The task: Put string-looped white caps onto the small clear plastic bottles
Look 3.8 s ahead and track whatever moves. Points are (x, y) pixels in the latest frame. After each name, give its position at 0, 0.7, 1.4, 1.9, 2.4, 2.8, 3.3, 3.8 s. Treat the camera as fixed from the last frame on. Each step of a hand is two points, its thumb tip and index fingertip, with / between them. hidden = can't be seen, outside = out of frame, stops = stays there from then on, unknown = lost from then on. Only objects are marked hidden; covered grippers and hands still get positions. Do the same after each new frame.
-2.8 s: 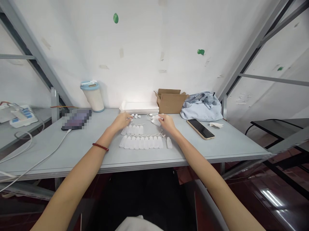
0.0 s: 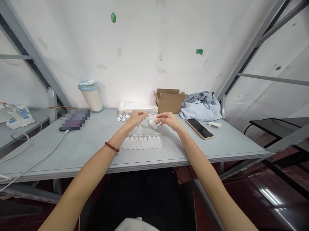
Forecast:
left hand: (149, 115)/(147, 118) (153, 117)/(150, 120) (147, 118)/(150, 116) (153, 123)/(150, 118) (151, 124)/(149, 113) (151, 120)/(149, 112) (153, 119)/(149, 124) (153, 120)/(150, 123)
right hand: (155, 119)/(155, 119) (153, 123)/(150, 119) (153, 119)/(154, 116) (155, 119)/(154, 116) (152, 120)/(148, 120) (151, 121)/(148, 120) (152, 121)/(150, 118) (152, 120)/(151, 117)

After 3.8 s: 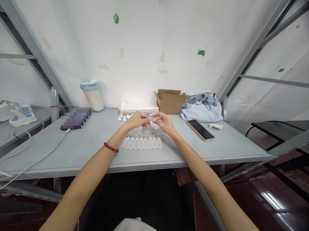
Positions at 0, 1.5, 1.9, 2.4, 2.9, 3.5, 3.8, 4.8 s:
left hand: (154, 120)/(151, 123) (154, 116)/(151, 120) (153, 115)/(149, 119) (154, 117)/(149, 116) (155, 113)/(152, 122) stops
right hand: (153, 121)/(151, 117) (152, 120)/(152, 118) (152, 118)/(153, 115) (155, 114)/(155, 117) (156, 113)/(156, 118) (156, 112)/(156, 118) (153, 115)/(154, 120) (154, 116)/(158, 122)

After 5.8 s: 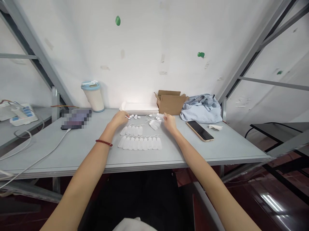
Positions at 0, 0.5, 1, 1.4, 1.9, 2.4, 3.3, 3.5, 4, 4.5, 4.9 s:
small clear plastic bottle: (159, 143) (159, 143) (159, 143) (159, 143) (159, 143) (164, 141) (154, 126) (153, 127) (153, 127) (152, 124) (153, 123)
white cap with string loop: hidden (128, 117) (129, 117) (129, 116) (138, 117) (139, 117) (150, 120) (149, 122) (149, 122) (148, 121) (149, 119)
left hand: (126, 121)/(129, 118) (124, 122)/(127, 121) (126, 122)/(128, 123) (129, 120)/(131, 119) (138, 119)/(135, 115) (141, 119)/(139, 116) (151, 122)/(150, 118) (151, 124)/(151, 121) (149, 124)/(149, 121) (149, 122)/(149, 119) (150, 121)/(151, 118)
right hand: (165, 117)/(162, 115) (159, 118)/(158, 115) (154, 126)/(154, 125) (156, 124)/(155, 124) (158, 141)/(166, 142) (160, 141)/(168, 142) (152, 126)/(153, 128) (151, 127)/(153, 130) (151, 129)/(154, 131) (151, 124)/(148, 123) (152, 121)/(151, 120)

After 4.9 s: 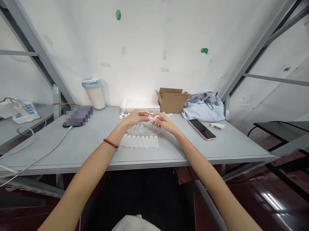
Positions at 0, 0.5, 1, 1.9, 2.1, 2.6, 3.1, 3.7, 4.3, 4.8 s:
left hand: (151, 119)/(152, 116) (151, 120)/(152, 117) (153, 119)/(151, 122) (154, 119)/(152, 123) (153, 115)/(150, 121) (154, 118)/(151, 119) (154, 115)/(149, 120) (154, 119)/(152, 119) (154, 117)/(152, 122) (124, 117)/(126, 115)
right hand: (153, 119)/(152, 118) (154, 116)/(155, 118) (155, 115)/(155, 118) (154, 115)/(155, 118) (154, 116)/(155, 118) (155, 114)/(158, 121) (153, 117)/(154, 119) (156, 113)/(162, 120) (156, 114)/(158, 121) (161, 114)/(160, 111)

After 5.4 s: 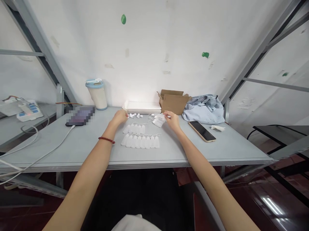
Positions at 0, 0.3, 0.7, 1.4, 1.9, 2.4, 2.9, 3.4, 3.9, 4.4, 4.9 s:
small clear plastic bottle: (157, 142) (157, 142) (157, 142) (158, 131) (153, 129) (152, 126) (152, 122) stops
white cap with string loop: hidden hidden (129, 116) (141, 117) (148, 122) (150, 121) (149, 119) (151, 118) stops
left hand: (124, 119)/(127, 118) (123, 120)/(126, 118) (126, 122)/(128, 122) (144, 119)/(139, 118) (150, 124)/(149, 122) (151, 123)/(151, 122) (152, 119)/(149, 121) (153, 120)/(152, 119) (154, 116)/(149, 121) (153, 116)/(148, 123) (153, 122)/(152, 118)
right hand: (166, 116)/(162, 115) (161, 118)/(162, 121) (155, 141)/(164, 144) (157, 127)/(162, 131) (153, 128)/(156, 129) (152, 127)/(150, 126) (154, 121)/(151, 119) (155, 116)/(155, 119) stops

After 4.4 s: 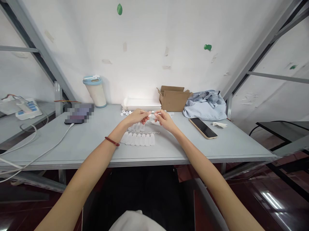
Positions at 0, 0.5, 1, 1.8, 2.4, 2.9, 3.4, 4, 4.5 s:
right hand: (154, 114)/(155, 115) (155, 112)/(155, 115) (156, 112)/(156, 115) (154, 115)/(153, 118) (156, 112)/(159, 120) (156, 112)/(157, 118) (156, 111)/(162, 119) (156, 112)/(159, 118) (156, 111)/(158, 117)

